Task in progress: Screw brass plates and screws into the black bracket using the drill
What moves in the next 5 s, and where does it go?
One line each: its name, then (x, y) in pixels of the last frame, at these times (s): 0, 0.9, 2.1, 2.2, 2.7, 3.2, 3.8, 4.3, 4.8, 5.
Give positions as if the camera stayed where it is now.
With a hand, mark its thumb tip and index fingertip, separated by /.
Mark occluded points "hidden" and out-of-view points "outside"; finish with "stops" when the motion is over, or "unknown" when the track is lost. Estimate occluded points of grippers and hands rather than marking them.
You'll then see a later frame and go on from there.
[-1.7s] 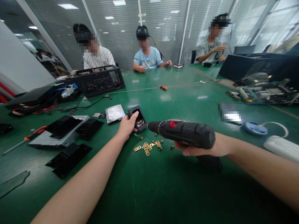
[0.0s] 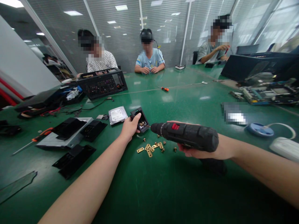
black cordless drill: (189, 137) (190, 135) (190, 135) (191, 134) (191, 134) (191, 134) (191, 133) (191, 133) (191, 129) (191, 127)
right hand: (187, 157)/(170, 124) (188, 155)/(170, 126) (188, 155)/(171, 126) (188, 155)/(171, 129) (188, 154)/(172, 133) (188, 154)/(172, 130) (188, 154)/(174, 140) (188, 154)/(171, 131) (189, 150)/(172, 133) (189, 149)/(172, 127)

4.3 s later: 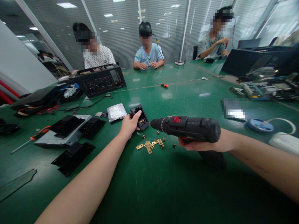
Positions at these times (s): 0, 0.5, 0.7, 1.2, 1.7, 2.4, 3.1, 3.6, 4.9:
black cordless drill: (191, 129) (191, 125) (191, 123) (190, 130) (190, 129) (191, 129) (190, 129) (189, 129) (188, 131)
right hand: (187, 150)/(170, 127) (189, 146)/(171, 130) (188, 145)/(172, 123) (187, 153)/(174, 138) (186, 151)/(172, 132) (187, 152)/(176, 140) (186, 153)/(168, 126) (185, 150)/(168, 125) (187, 153)/(176, 142)

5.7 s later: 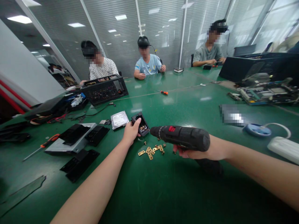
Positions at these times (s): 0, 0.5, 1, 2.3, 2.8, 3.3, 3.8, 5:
right hand: (183, 158)/(175, 149) (183, 159)/(173, 149) (183, 161)/(173, 149) (182, 158)/(171, 144) (182, 162)/(165, 140) (181, 162)/(165, 139) (182, 161)/(165, 137) (184, 160)/(164, 134)

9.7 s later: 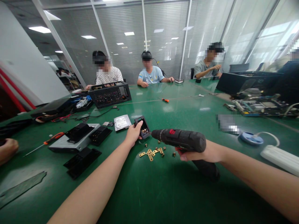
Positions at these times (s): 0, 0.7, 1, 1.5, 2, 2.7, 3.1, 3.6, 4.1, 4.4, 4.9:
right hand: (181, 160)/(166, 137) (181, 160)/(170, 146) (181, 160)/(166, 138) (182, 159)/(167, 140) (182, 159)/(166, 137) (181, 161)/(170, 147) (181, 160)/(165, 136) (181, 159)/(165, 136) (181, 158)/(166, 134) (181, 157)/(165, 134) (183, 159)/(168, 141)

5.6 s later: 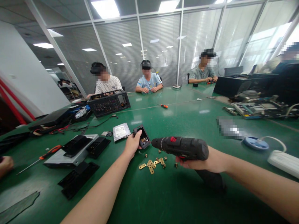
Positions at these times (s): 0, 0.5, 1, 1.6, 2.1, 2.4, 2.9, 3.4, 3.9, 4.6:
black cordless drill: (184, 148) (182, 154) (182, 152) (183, 152) (180, 158) (180, 161) (179, 163) (179, 166) (183, 152) (186, 146)
right hand: (185, 168)/(174, 156) (184, 175)/(178, 163) (185, 172)/(183, 166) (183, 174)/(178, 165) (179, 181)/(182, 171) (178, 185)/(184, 172) (177, 187)/(175, 169) (178, 187)/(165, 152) (175, 171)/(163, 148) (178, 163)/(175, 158)

